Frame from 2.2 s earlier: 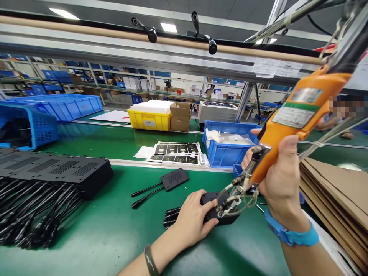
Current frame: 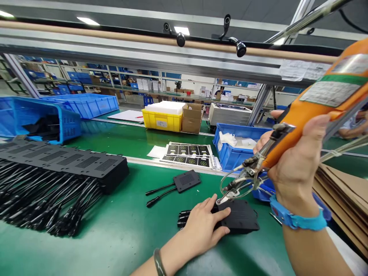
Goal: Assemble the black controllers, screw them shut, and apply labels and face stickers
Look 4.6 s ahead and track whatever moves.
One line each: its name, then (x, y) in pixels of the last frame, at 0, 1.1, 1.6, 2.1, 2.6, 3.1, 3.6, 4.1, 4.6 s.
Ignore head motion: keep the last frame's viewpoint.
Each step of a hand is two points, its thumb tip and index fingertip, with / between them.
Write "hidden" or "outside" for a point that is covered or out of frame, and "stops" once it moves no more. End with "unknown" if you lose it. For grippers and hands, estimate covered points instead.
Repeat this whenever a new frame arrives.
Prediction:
orange electric screwdriver: (308, 113) (322, 120) (289, 146) (302, 162) (354, 137) (322, 154) (320, 156) (320, 144) (319, 131)
black controller with cables: (235, 215) (235, 215) (235, 215) (230, 207) (188, 176) stops
left hand: (228, 233)/(230, 209) (229, 232)/(230, 210) (229, 232)/(228, 208) (227, 227)/(226, 208) (191, 189)/(192, 178) (224, 233)/(226, 209) (221, 233)/(226, 212) (223, 234)/(226, 213) (223, 238)/(227, 214)
right hand: (329, 112)/(273, 114) (336, 126)/(280, 122) (293, 155)/(258, 146) (334, 170)/(274, 158) outside/(308, 137) (332, 157)/(288, 150) (330, 162)/(287, 156) unknown

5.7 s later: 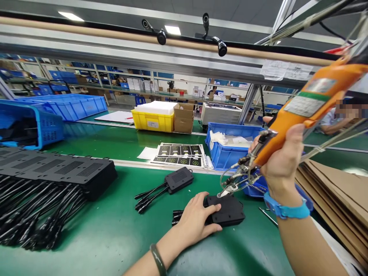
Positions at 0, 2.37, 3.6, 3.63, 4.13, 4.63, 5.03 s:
orange electric screwdriver: (292, 120) (296, 120) (294, 125) (293, 126) (264, 150) (288, 156) (316, 138)
black controller with cables: (224, 209) (224, 209) (224, 209) (224, 209) (224, 209) (219, 204) (179, 175)
left hand: (219, 233)/(220, 207) (218, 226)/(221, 205) (218, 227)/(219, 205) (218, 227)/(219, 204) (219, 226)/(218, 204) (211, 219)/(211, 195) (177, 187)/(178, 174)
right hand: (303, 124)/(266, 121) (313, 123)/(266, 117) (302, 130)/(260, 126) (303, 131)/(260, 126) (263, 160)/(239, 154) (312, 157)/(263, 148) (330, 144)/(283, 139)

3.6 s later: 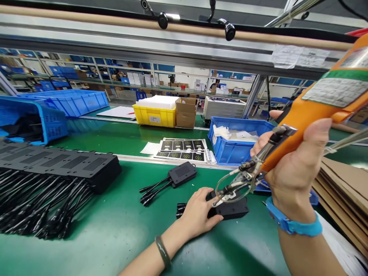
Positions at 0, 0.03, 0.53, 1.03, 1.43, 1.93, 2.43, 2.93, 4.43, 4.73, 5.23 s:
orange electric screwdriver: (311, 115) (309, 116) (273, 143) (300, 149) (332, 130) (303, 150) (299, 156) (343, 124) (308, 120) (272, 134) (259, 140)
black controller with cables: (228, 204) (228, 204) (228, 204) (223, 198) (182, 170) stops
left hand: (222, 220)/(223, 199) (222, 220)/(222, 198) (222, 219)/(222, 198) (215, 212)/(215, 189) (181, 181)/(181, 169) (220, 225)/(221, 202) stops
right hand: (320, 121)/(271, 118) (321, 121)/(270, 118) (272, 154)/(246, 148) (330, 150)/(272, 141) (349, 136)/(294, 132) (310, 158)/(276, 150) (304, 166)/(270, 161) (360, 132)/(299, 124) (317, 127)/(274, 122) (276, 138)/(251, 135) (260, 145)/(242, 146)

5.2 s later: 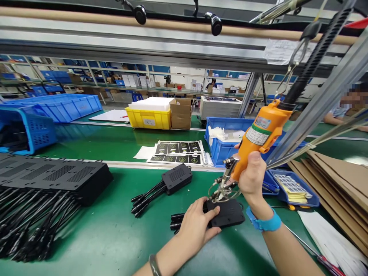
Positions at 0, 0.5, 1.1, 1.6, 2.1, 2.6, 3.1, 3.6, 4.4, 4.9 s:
orange electric screwdriver: (254, 143) (314, 128) (283, 153) (275, 161) (317, 124) (241, 140) (243, 150) (285, 135) (263, 168) (322, 118)
black controller with cables: (224, 212) (224, 212) (224, 212) (224, 212) (224, 212) (224, 212) (224, 212) (224, 212) (221, 211) (177, 176)
left hand: (218, 233)/(219, 208) (217, 232)/(218, 209) (218, 231)/(219, 209) (218, 232)/(219, 210) (220, 230)/(220, 207) (219, 231)/(221, 207) (219, 231)/(221, 207) (219, 231)/(218, 207) (219, 227)/(218, 210) (174, 186)/(171, 168)
right hand: (256, 149)/(237, 150) (324, 140)/(270, 132) (281, 162)/(256, 155) (280, 173)/(251, 160) (330, 131)/(269, 122) (244, 146)/(225, 144) (245, 156)/(226, 154) (292, 148)/(253, 143) (264, 181)/(237, 176) (339, 122)/(286, 120)

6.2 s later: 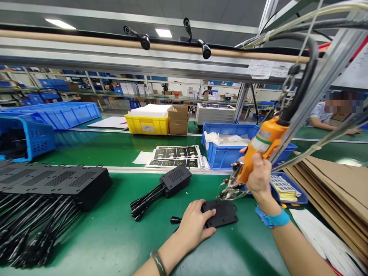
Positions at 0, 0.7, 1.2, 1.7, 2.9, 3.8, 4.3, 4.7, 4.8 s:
orange electric screwdriver: (258, 150) (260, 152) (260, 159) (283, 133) hidden (242, 145) stops
black controller with cables: (219, 213) (217, 210) (215, 207) stops
right hand: (257, 150)/(244, 151) (254, 154)/(245, 154) (238, 165)/(243, 163) (254, 141)/(256, 136) unknown

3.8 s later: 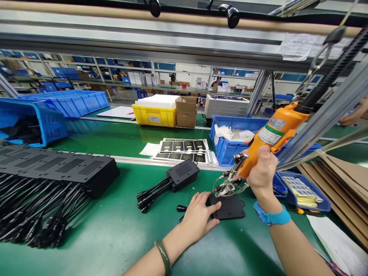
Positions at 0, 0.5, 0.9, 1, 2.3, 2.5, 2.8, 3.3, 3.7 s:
orange electric screwdriver: (266, 143) (267, 143) (268, 143) (268, 142) (258, 136) (252, 141) (249, 142) (246, 148) (297, 132)
right hand: (263, 145)/(246, 147) (266, 146)/(247, 148) (268, 145)/(247, 146) (268, 145)/(247, 146) (263, 136)/(241, 136) (251, 144)/(234, 143) (249, 145)/(231, 146) (244, 151)/(230, 152) (315, 135)/(266, 134)

